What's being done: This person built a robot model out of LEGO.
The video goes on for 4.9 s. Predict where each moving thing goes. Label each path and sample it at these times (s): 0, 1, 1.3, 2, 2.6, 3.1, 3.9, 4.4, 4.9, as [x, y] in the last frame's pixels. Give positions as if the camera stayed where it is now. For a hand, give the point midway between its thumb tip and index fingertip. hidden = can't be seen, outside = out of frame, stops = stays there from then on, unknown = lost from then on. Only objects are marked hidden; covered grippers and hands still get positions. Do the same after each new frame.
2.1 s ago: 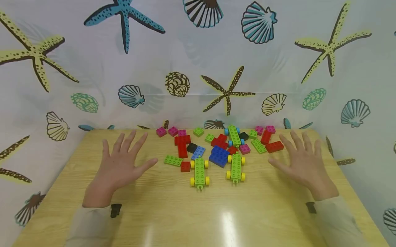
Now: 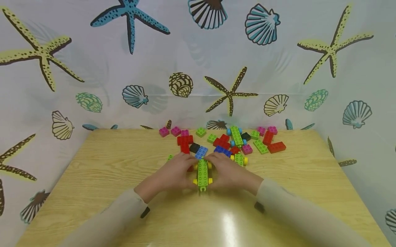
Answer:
green LEGO car base with yellow wheels: [203, 174] [206, 199] [206, 199] [205, 197] [204, 198] [203, 198] [201, 197] stops
left hand: [189, 168] [193, 189] [193, 188] [191, 189] [190, 188] [187, 188] [185, 188] stops
right hand: [193, 167] [196, 189] [196, 189] [196, 188] [195, 171] [186, 161] [182, 158] [181, 159] [185, 152]

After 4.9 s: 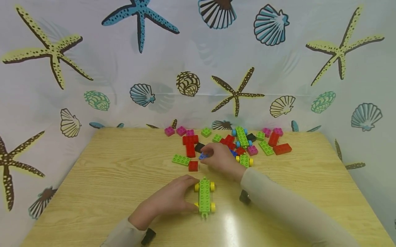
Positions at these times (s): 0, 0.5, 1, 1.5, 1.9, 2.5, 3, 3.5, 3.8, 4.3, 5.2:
pink square LEGO brick: [252, 150] [252, 150] [252, 150] [252, 150] [252, 150] [251, 151] [253, 150] [243, 151] [230, 158] [216, 172] [207, 182]
right hand: [190, 152] [207, 145] [229, 141] [238, 144] [236, 146] [235, 147] [236, 147] [227, 149] [216, 156] [203, 167] [194, 177]

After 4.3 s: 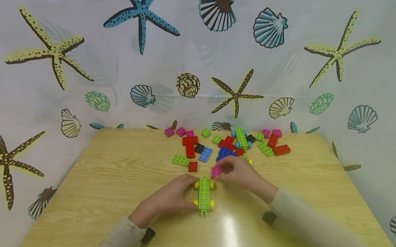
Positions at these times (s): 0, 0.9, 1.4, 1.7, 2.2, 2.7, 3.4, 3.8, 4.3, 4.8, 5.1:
pink square LEGO brick: [216, 172] [207, 183] [206, 185] stops
right hand: [203, 168] [194, 177] [194, 179] [194, 180] [191, 179] [192, 179] [196, 178] [207, 169] [235, 151] [248, 147] [249, 149]

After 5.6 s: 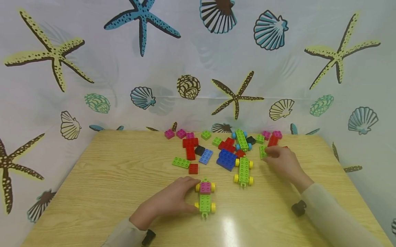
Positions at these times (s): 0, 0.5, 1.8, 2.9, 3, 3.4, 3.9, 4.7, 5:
green rectangular LEGO plate: [264, 152] [261, 156] [261, 158] [247, 153] [245, 154] [233, 166] [220, 176] [207, 183] [205, 185]
right hand: [247, 151] [245, 154] [241, 153] [229, 149] [227, 151] [216, 160] [204, 169] [192, 177] [190, 178]

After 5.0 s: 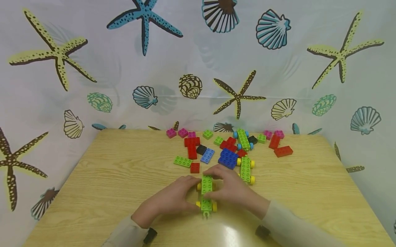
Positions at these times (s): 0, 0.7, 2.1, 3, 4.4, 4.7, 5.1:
right hand: [192, 178] [192, 179] [193, 177] [192, 176] [224, 147] [229, 146] [228, 149]

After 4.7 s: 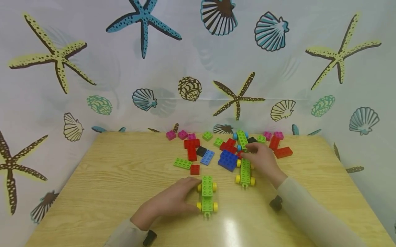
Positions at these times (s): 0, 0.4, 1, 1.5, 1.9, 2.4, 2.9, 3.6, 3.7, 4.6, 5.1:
red square LEGO brick: [240, 155] [240, 154] [241, 154] [240, 154] [241, 153] [240, 152] [234, 156] [224, 162] [222, 163] [209, 174] [208, 177]
right hand: [228, 147] [228, 150] [227, 153] [226, 153] [227, 152] [226, 150] [220, 153] [212, 159] [210, 160] [199, 168] [197, 171]

